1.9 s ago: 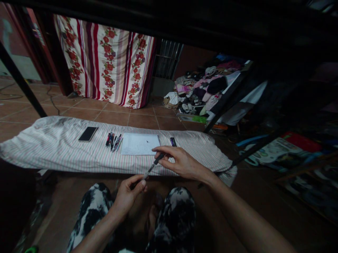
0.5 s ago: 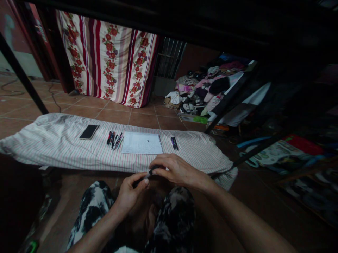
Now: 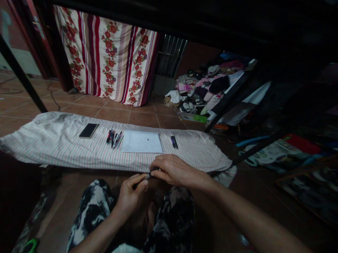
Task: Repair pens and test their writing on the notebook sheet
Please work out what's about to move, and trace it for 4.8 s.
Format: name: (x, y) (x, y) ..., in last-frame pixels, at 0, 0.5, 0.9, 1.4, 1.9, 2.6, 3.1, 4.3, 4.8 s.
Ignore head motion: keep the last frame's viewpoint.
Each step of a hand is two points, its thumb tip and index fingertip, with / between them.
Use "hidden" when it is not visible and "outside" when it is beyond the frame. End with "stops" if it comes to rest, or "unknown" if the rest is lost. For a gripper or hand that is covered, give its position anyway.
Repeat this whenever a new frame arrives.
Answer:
left hand: (148, 181)/(152, 177) (149, 181)/(151, 180) (149, 181)/(150, 180) (147, 180)/(150, 179) (147, 179)/(149, 178) (145, 183)/(146, 190) (145, 184)/(148, 183) stops
right hand: (152, 174)/(153, 173) (150, 175)/(147, 167) (150, 177)/(149, 167) (149, 170)/(146, 167) (146, 171)/(144, 168) (145, 179)/(144, 169) (143, 181)/(144, 168) (148, 175)/(142, 168) (148, 176)/(144, 166)

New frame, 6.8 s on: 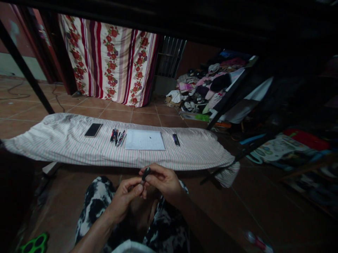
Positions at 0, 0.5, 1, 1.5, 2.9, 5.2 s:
black pen: (143, 180) (142, 180) (143, 179) (144, 179) (147, 180) (138, 162)
left hand: (144, 185)/(146, 192) (143, 185)/(144, 191) (144, 185)/(144, 194) (145, 186)/(144, 196) (147, 186)/(148, 194) (137, 163)/(142, 167)
right hand: (145, 177)/(142, 172) (145, 177)/(140, 169) (145, 177)/(141, 169) (146, 179)/(141, 171) (148, 181)/(145, 175) (150, 135)/(150, 135)

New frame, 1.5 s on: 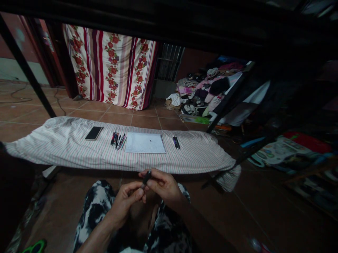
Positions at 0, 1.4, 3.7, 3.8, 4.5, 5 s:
black pen: (144, 183) (147, 183) (138, 165) (138, 167) (143, 188) (145, 201)
small silver pen tip: (151, 141) (151, 141) (151, 137) (151, 137) (156, 160) (162, 177)
left hand: (145, 189)/(144, 200) (147, 190)/(148, 198) (137, 166)/(142, 171) (138, 166)/(142, 171) (145, 194)/(149, 181) (147, 210)/(153, 201)
right hand: (146, 183)/(141, 175) (148, 184)/(145, 179) (150, 138)/(150, 138) (150, 138)/(150, 138) (156, 163)/(153, 157) (162, 182)/(157, 176)

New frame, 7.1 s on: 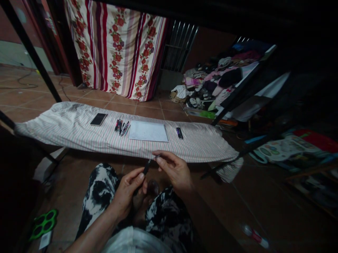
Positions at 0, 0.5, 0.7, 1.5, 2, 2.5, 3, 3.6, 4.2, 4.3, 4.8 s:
small silver pen tip: (157, 157) (156, 158) (155, 160) (156, 162) (157, 165) (157, 171) (156, 169) (156, 168) (156, 167) stops
left hand: (145, 174)/(148, 168) (147, 174)/(149, 169) (148, 175)/(150, 170) (150, 175)/(151, 170) (149, 176)/(151, 172) (149, 180)/(151, 174) (148, 180)/(150, 174) (151, 181)/(151, 175) (150, 181)/(151, 175) (150, 181)/(152, 175) (151, 178)/(151, 172)
right hand: (157, 159)/(154, 154) (155, 160)/(153, 156) (155, 162)/(153, 158) (156, 163)/(153, 159) (156, 166)/(153, 164) (156, 169)/(157, 171) (155, 170)/(154, 170) (157, 168)/(153, 164) (155, 167)/(159, 173) (156, 167)/(160, 173) (157, 169)/(154, 162)

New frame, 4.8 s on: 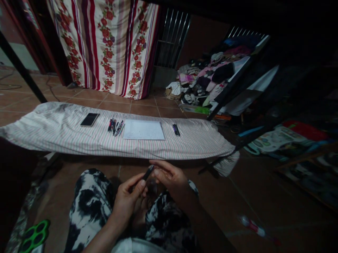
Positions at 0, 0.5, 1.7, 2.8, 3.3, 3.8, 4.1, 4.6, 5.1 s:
black pen: (146, 176) (144, 180) (146, 180) (146, 180) (146, 185) (147, 184) (148, 184) (147, 182) (148, 184)
small silver pen tip: (153, 167) hidden (154, 170) (153, 170) (154, 173) (155, 175) (155, 174) stops
left hand: (147, 182)/(147, 175) (146, 184)/(148, 178) (147, 184)/(149, 180) (147, 185)/(148, 180) (147, 188)/(150, 182) (148, 187)/(149, 181) (150, 188)/(152, 182) (147, 185)/(149, 180) (149, 187)/(152, 183)
right hand: (153, 171)/(150, 163) (150, 171)/(154, 172) (155, 172)/(150, 167) (155, 173)/(150, 168) (155, 175)/(156, 177) (156, 174)/(153, 170) (157, 174)/(155, 174) (157, 173)/(153, 172) (158, 174)/(157, 175)

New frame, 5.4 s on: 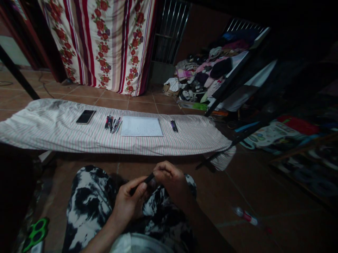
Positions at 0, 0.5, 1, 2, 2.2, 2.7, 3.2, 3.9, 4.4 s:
small silver pen tip: (154, 169) (155, 169) hidden hidden hidden (155, 169) (158, 166) (157, 165) (159, 163)
left hand: (148, 184)/(150, 180) (148, 184)/(152, 178) (147, 186)/(151, 178) (145, 185)/(149, 177) (147, 187)/(149, 181) (147, 185)/(150, 179) (153, 184)/(155, 192) (150, 183)/(153, 184) (154, 186)/(162, 194)
right hand: (155, 171)/(154, 172) (154, 171)/(152, 168) (156, 172)/(154, 170) (155, 170)/(154, 170) (155, 171)/(153, 173) (155, 169)/(152, 168) (156, 171)/(151, 164) (151, 170)/(150, 167) (157, 173)/(151, 168)

